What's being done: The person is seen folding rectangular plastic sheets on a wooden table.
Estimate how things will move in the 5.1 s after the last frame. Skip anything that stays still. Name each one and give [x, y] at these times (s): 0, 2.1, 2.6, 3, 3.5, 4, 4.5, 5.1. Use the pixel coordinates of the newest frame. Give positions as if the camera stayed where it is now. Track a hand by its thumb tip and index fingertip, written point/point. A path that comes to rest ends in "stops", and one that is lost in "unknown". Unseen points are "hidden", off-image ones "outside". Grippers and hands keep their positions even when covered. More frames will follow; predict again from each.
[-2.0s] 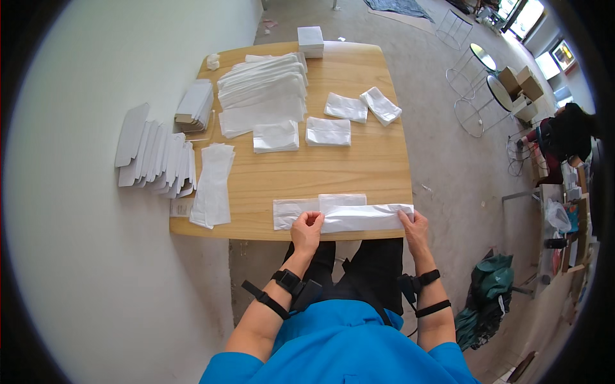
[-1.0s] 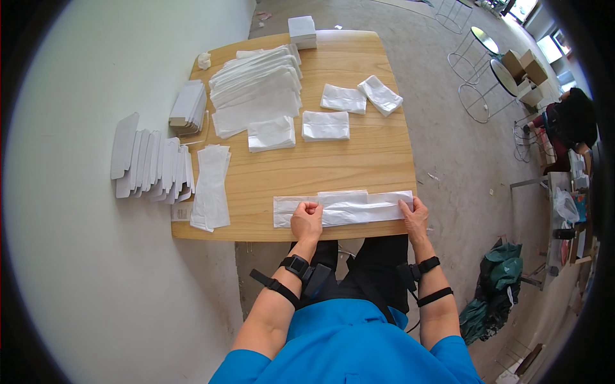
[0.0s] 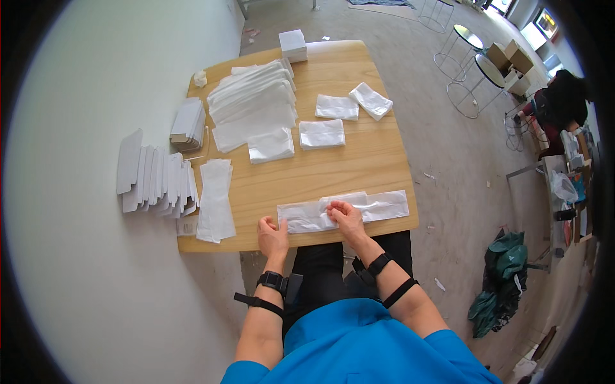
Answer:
white plastic sheet: [309, 216] [339, 210] stops
left hand: [284, 220]/[272, 220] [321, 216]/[313, 211] [325, 224]/[319, 222] [324, 226]/[317, 220] [318, 214]/[314, 218] [318, 209]/[315, 212] [327, 232]/[311, 202] [319, 217]/[311, 203]
right hand: [332, 209]/[330, 203] [356, 202]/[359, 205] [357, 202]/[360, 205] [359, 201]/[360, 206] [358, 202]/[359, 207] [359, 202]/[361, 205] [353, 233]/[353, 196] [350, 225]/[344, 196]

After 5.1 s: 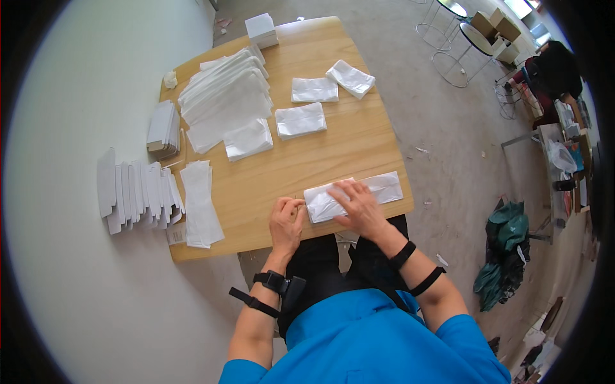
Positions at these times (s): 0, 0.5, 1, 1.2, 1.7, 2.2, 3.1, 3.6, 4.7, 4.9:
white plastic sheet: [379, 189] [379, 189] [379, 189] [379, 189] [379, 189] [379, 189] [379, 189] [379, 189] [362, 194] [365, 192]
left hand: [308, 211]/[297, 197] [312, 202]/[312, 199] [309, 211]/[301, 205] [321, 230]/[308, 225] [323, 219]/[307, 218] [328, 219]/[309, 219] [323, 217]/[310, 214] [306, 219]/[304, 218] [343, 201]/[342, 190] [347, 204]/[345, 185]
right hand: [341, 215]/[331, 186] [316, 244]/[319, 230] [338, 214]/[338, 210] [321, 198]/[320, 196] [319, 195]/[320, 194] [318, 193]/[320, 192] [320, 191]/[322, 190] [319, 191]/[321, 190] [392, 191]/[398, 191] [391, 190]/[397, 188]

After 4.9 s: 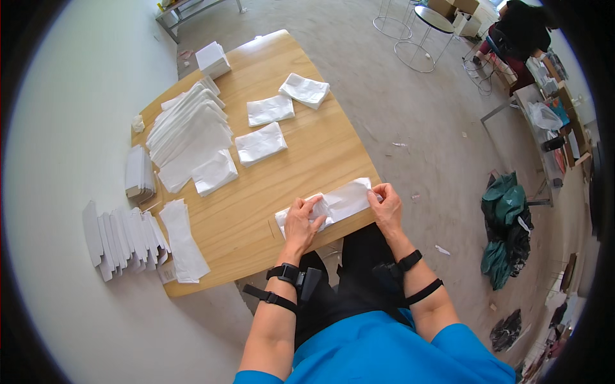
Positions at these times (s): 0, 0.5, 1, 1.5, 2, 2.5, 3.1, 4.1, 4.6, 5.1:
white plastic sheet: [340, 203] [328, 206] [309, 211] [305, 217] [305, 218] [309, 216] hidden hidden hidden hidden
left hand: [324, 218]/[319, 199] [324, 217]/[309, 193] [287, 216]/[275, 207] [283, 217]/[269, 208] [281, 223]/[267, 220] [296, 223]/[281, 221] [306, 221]/[290, 222] [290, 219]/[288, 219] [297, 222]/[293, 210] [297, 217]/[301, 209]
right hand: [368, 195]/[374, 192] [349, 202]/[354, 186] [295, 238]/[295, 228] [328, 203]/[335, 204] [328, 202]/[338, 203] [329, 207]/[335, 204] [329, 204]/[336, 201] [330, 211]/[340, 189] [320, 214]/[317, 203] [320, 208]/[314, 201]

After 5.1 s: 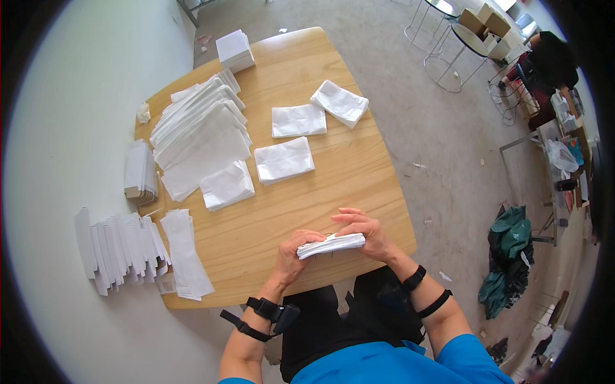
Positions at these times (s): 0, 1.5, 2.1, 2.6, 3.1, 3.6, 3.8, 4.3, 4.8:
stack of folded plastic sheets: [332, 246] [350, 368] outside outside outside outside outside outside outside
left hand: [316, 247]/[323, 239] [326, 383]/[327, 353] outside outside outside outside outside outside outside
right hand: [344, 241]/[338, 234] [375, 359]/[370, 352] outside outside outside outside outside outside outside

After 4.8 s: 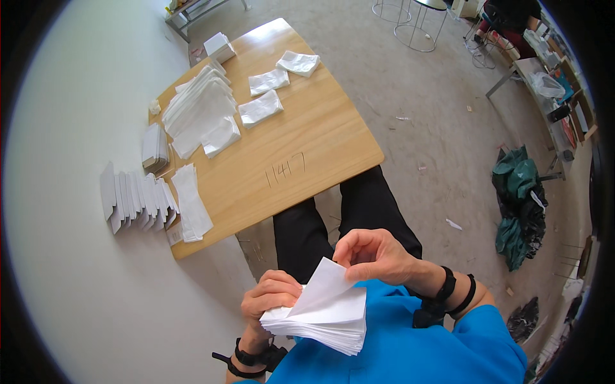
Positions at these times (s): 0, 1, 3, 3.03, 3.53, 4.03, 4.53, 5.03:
stack of folded plastic sheets: [317, 313] [305, 265] [315, 90] [315, 90] [322, 96] [310, 89] stops
stack of long unfolded plastic sheets: [190, 203] [190, 203] [190, 203] [190, 203] [190, 203] [196, 200] [214, 208] [240, 203]
left hand: [302, 311]/[301, 301] [293, 272]/[294, 264] [268, 189]/[272, 187] [266, 192]/[270, 190] [250, 228]/[253, 223] [202, 218]/[187, 226] [229, 225]/[222, 230] [251, 225]/[264, 225]
right hand: [347, 280]/[335, 261] [368, 238]/[317, 251] [334, 86]/[340, 85] [334, 85]/[341, 83] [340, 91]/[343, 87] [344, 154]/[341, 151] [291, 198]/[287, 194] [285, 199]/[294, 214]

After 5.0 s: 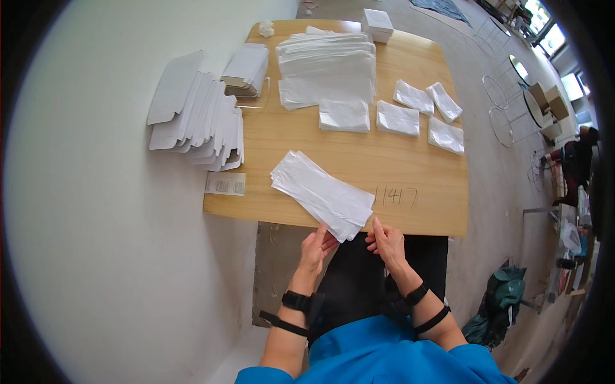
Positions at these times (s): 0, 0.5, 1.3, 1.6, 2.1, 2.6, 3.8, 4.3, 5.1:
stack of long unfolded plastic sheets: [323, 195] [330, 201] [332, 208] [345, 204] [397, 198] [384, 206] [411, 159] stops
white plastic sheet: hidden hidden hidden hidden hidden hidden hidden [404, 155] [398, 197]
left hand: [321, 224]/[329, 228] [352, 233]/[358, 234] [303, 194]/[287, 182] [321, 198]/[316, 190] [369, 193]/[367, 185] [329, 179]/[348, 193] [357, 170]/[348, 168] [370, 162]/[366, 160] [378, 210]/[377, 198]
right hand: [374, 220]/[371, 237] [385, 195]/[386, 198] [365, 215]/[379, 205] [379, 213]/[386, 205] [437, 198]/[430, 194] [440, 203]/[415, 209] [424, 167]/[431, 161] [404, 159]/[406, 160] [433, 209]/[439, 210]

